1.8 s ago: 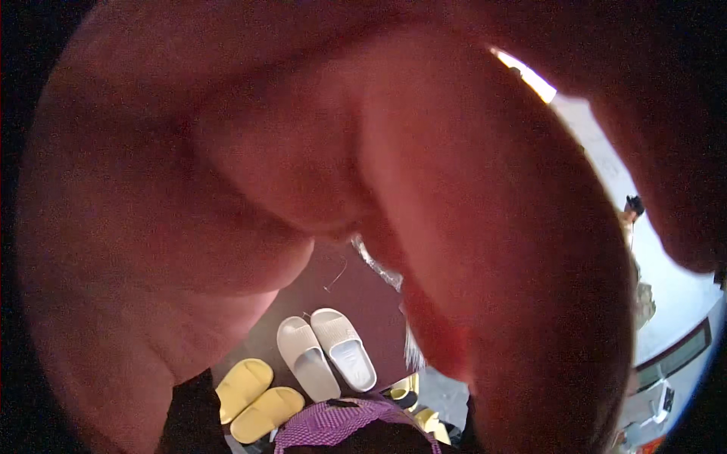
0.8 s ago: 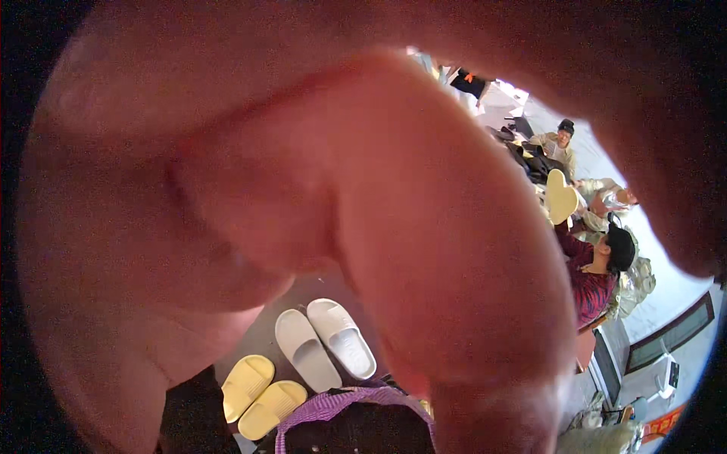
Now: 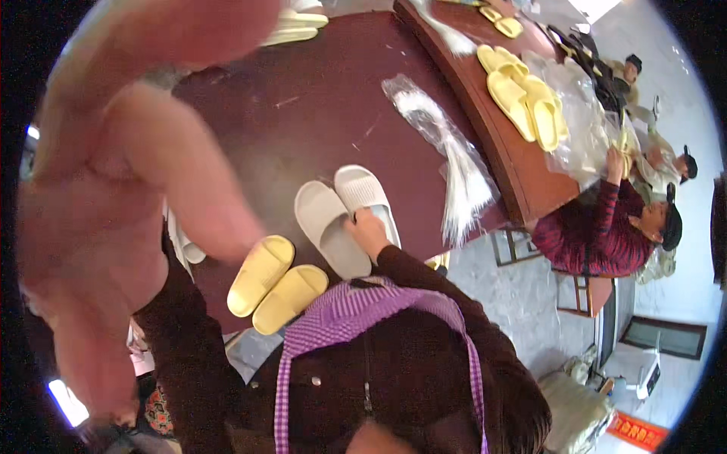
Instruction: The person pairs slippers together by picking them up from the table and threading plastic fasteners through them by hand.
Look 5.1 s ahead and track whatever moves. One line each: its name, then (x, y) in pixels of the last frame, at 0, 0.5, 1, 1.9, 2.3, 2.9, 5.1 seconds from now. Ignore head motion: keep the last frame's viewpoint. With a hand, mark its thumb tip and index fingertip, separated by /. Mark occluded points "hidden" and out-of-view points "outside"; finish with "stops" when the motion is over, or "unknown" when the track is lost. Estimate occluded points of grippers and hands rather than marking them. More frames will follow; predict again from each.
light gray slipper: (331, 229) (468, 118) hidden hidden hidden hidden hidden
light gray slipper: (366, 202) (491, 87) hidden hidden hidden hidden hidden
light gray slipper: hidden (155, 228) (155, 228) (161, 222) (178, 223) (299, 190) (329, 212)
light gray slipper: hidden (161, 204) (161, 204) (166, 199) (182, 183) (316, 147) (377, 184)
left hand: (151, 357)/(140, 55) (229, 219)/(227, 203) (199, 258)/(196, 258) (166, 233)/(168, 228) (188, 251)/(181, 245) (296, 225)/(292, 210) unknown
right hand: (347, 222)/(360, 221) (501, 111)/(499, 109) (430, 154)/(425, 157) (353, 233)/(349, 229) (355, 233)/(352, 229) (336, 181)/(323, 184) (433, 135)/(435, 122)

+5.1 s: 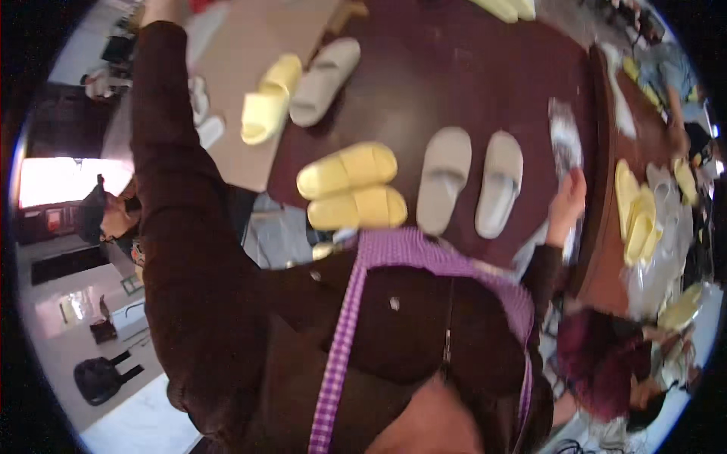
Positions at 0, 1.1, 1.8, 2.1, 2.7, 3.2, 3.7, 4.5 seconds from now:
thin clear plastic fastener: hidden hidden hidden hidden (517, 248) (488, 248) (507, 247) (473, 202)
left hand: outside (362, 212)/(367, 183) (373, 191)/(376, 167) (385, 198)/(392, 176) (413, 200)/(422, 181) (490, 227)/(503, 223) (482, 226)/(486, 223) (448, 218)/(445, 214)
right hand: (566, 178)/(573, 170) (532, 249)/(533, 251) (528, 236)/(528, 240) (529, 236)/(529, 242) (525, 241)/(521, 241) (490, 260)/(489, 259) (524, 277)/(523, 276) (491, 203)/(491, 193)

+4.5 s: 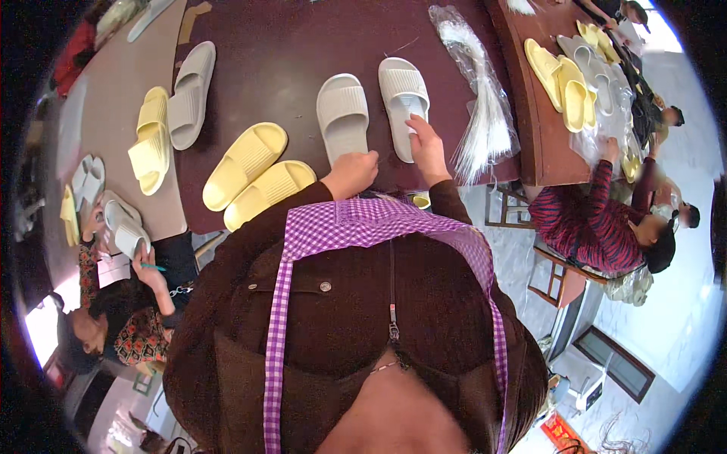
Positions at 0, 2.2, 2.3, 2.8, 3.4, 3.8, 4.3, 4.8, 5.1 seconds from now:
light gray slipper: (343, 118) (339, 116) (340, 116) (340, 119) (341, 129) (355, 138) stops
light gray slipper: (404, 106) (395, 111) (395, 110) (410, 141) stops
thin clear plastic fastener: (393, 138) (378, 121) (378, 120) (352, 96) (348, 94) (364, 100) (375, 103) stops
left hand: (374, 165)/(369, 163) (357, 134)/(358, 127) (357, 135)/(358, 128) (358, 138)/(362, 124) (337, 93)/(340, 92) (359, 94)/(365, 91) (364, 103)/(369, 102) (369, 103)/(371, 101) (370, 104)/(372, 102)
right hand: (413, 132)/(409, 122) (393, 66)/(395, 65) (389, 65)/(391, 64) (340, 82)/(342, 81) (356, 95)/(355, 95) (367, 108)/(364, 107) (383, 109)/(383, 108) (383, 111)/(385, 111) unknown

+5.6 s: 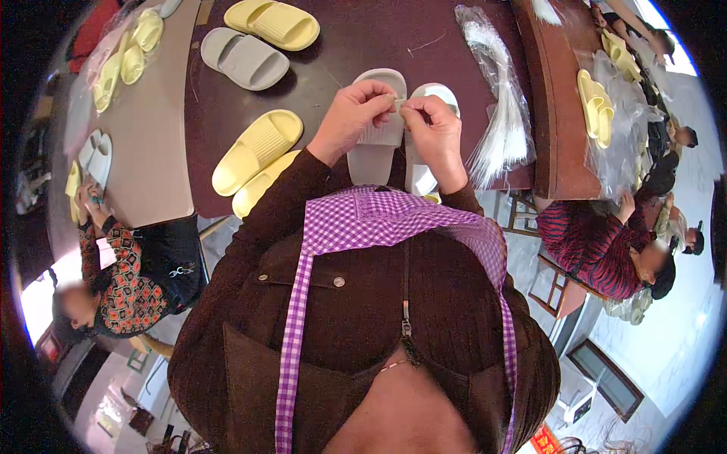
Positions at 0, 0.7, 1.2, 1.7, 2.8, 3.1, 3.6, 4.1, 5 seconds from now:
light gray slipper: (376, 135) (376, 135) (376, 135) (376, 135) (364, 132) (360, 127) (426, 105) hidden hidden
light gray slipper: (429, 142) (429, 142) (429, 142) (429, 142) (412, 134) (421, 121) (494, 90) (600, 74) (600, 74)
light gray slipper: (258, 66) (258, 66) (258, 66) (258, 66) (258, 66) (258, 66) (258, 66) (258, 66) (336, 71)
light gray slipper: (225, 49) (225, 49) (225, 49) (225, 49) (225, 49) (225, 49) (225, 49) (225, 49) (391, 106)
left hand: (389, 99)/(393, 97) (389, 99)/(393, 98) (387, 99)/(392, 97) (389, 101)/(392, 99) (363, 92)/(361, 79) (339, 110)/(334, 98) (352, 121)/(353, 114) (259, 79)/(246, 72) (371, 106)/(366, 90)

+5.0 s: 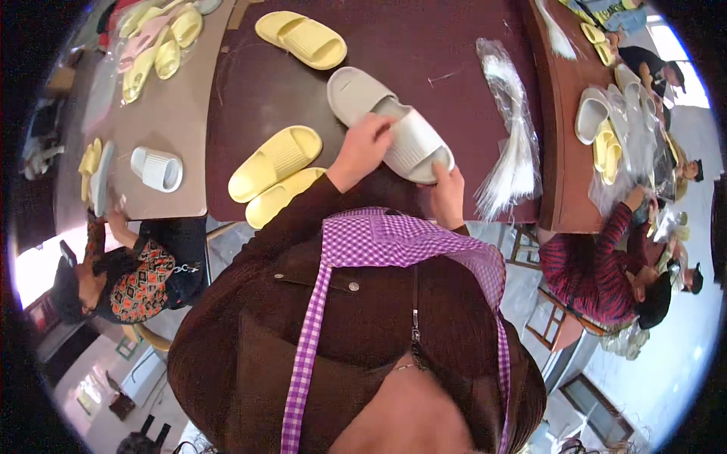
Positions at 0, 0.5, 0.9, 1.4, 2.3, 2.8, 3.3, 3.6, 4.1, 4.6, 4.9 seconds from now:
light gray slipper: (366, 102) (369, 123) (333, 120) (376, 127) stops
light gray slipper: (413, 145) (415, 171) (482, 202) (429, 144) stops
thin clear plastic fastener: hidden hidden hidden hidden hidden (480, 182) (462, 199) (465, 204) (417, 181) (412, 175) (415, 159)
left hand: (393, 137)/(390, 121) (338, 107)/(342, 109) (297, 83)/(303, 81) (334, 102)/(331, 92) (357, 141)/(359, 133) (380, 154)/(382, 148) (458, 188)/(466, 182) (442, 185)/(444, 182) (396, 196)/(392, 191) (404, 200)/(397, 199) (413, 188)/(405, 187)
right hand: (434, 163)/(434, 152) (443, 193)/(439, 182) (520, 211)/(518, 199) (501, 120)/(505, 114) unknown

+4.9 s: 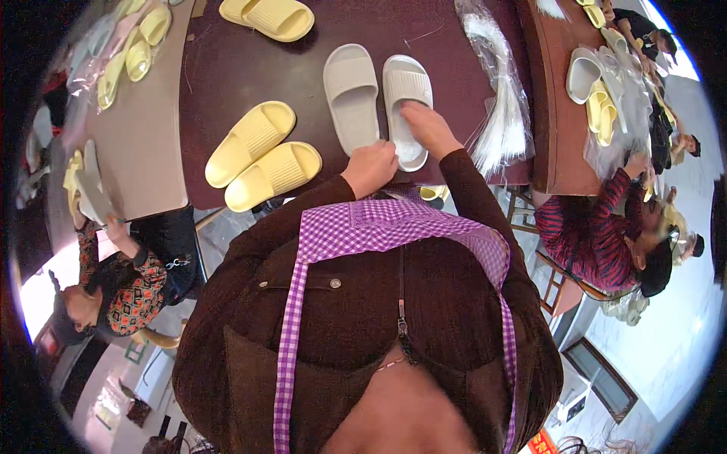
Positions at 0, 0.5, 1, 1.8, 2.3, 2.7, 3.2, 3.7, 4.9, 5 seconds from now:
light gray slipper: (352, 100) (352, 100) (352, 100) (351, 94) (352, 94) (352, 94) (352, 94) (348, 115) (362, 135) (362, 137)
light gray slipper: (408, 108) (408, 108) (407, 111) (406, 110) (401, 109) (401, 109) (401, 109) (398, 113) (414, 137) (414, 139)
thin clear plastic fastener: (396, 127) (405, 124) (394, 105) (384, 107) (365, 72) (374, 68) (372, 66) (372, 66) (400, 87) (400, 89)
left hand: (396, 157)/(388, 157) (392, 135)/(386, 134) (380, 115)/(375, 114) (376, 116)/(372, 112) (375, 117)/(372, 113) (374, 111)/(371, 109) (373, 111)/(369, 108) (366, 75)/(367, 63) (391, 84)/(394, 84) (390, 86)/(394, 86)
right hand: (411, 120)/(405, 114) (426, 131)/(422, 123) (431, 75)/(435, 79) (385, 49)/(383, 47) (361, 57)/(361, 55) (376, 45)/(375, 44) (373, 50)/(372, 48) (382, 73)/(379, 69) (407, 101)/(405, 95) (408, 102)/(405, 96)

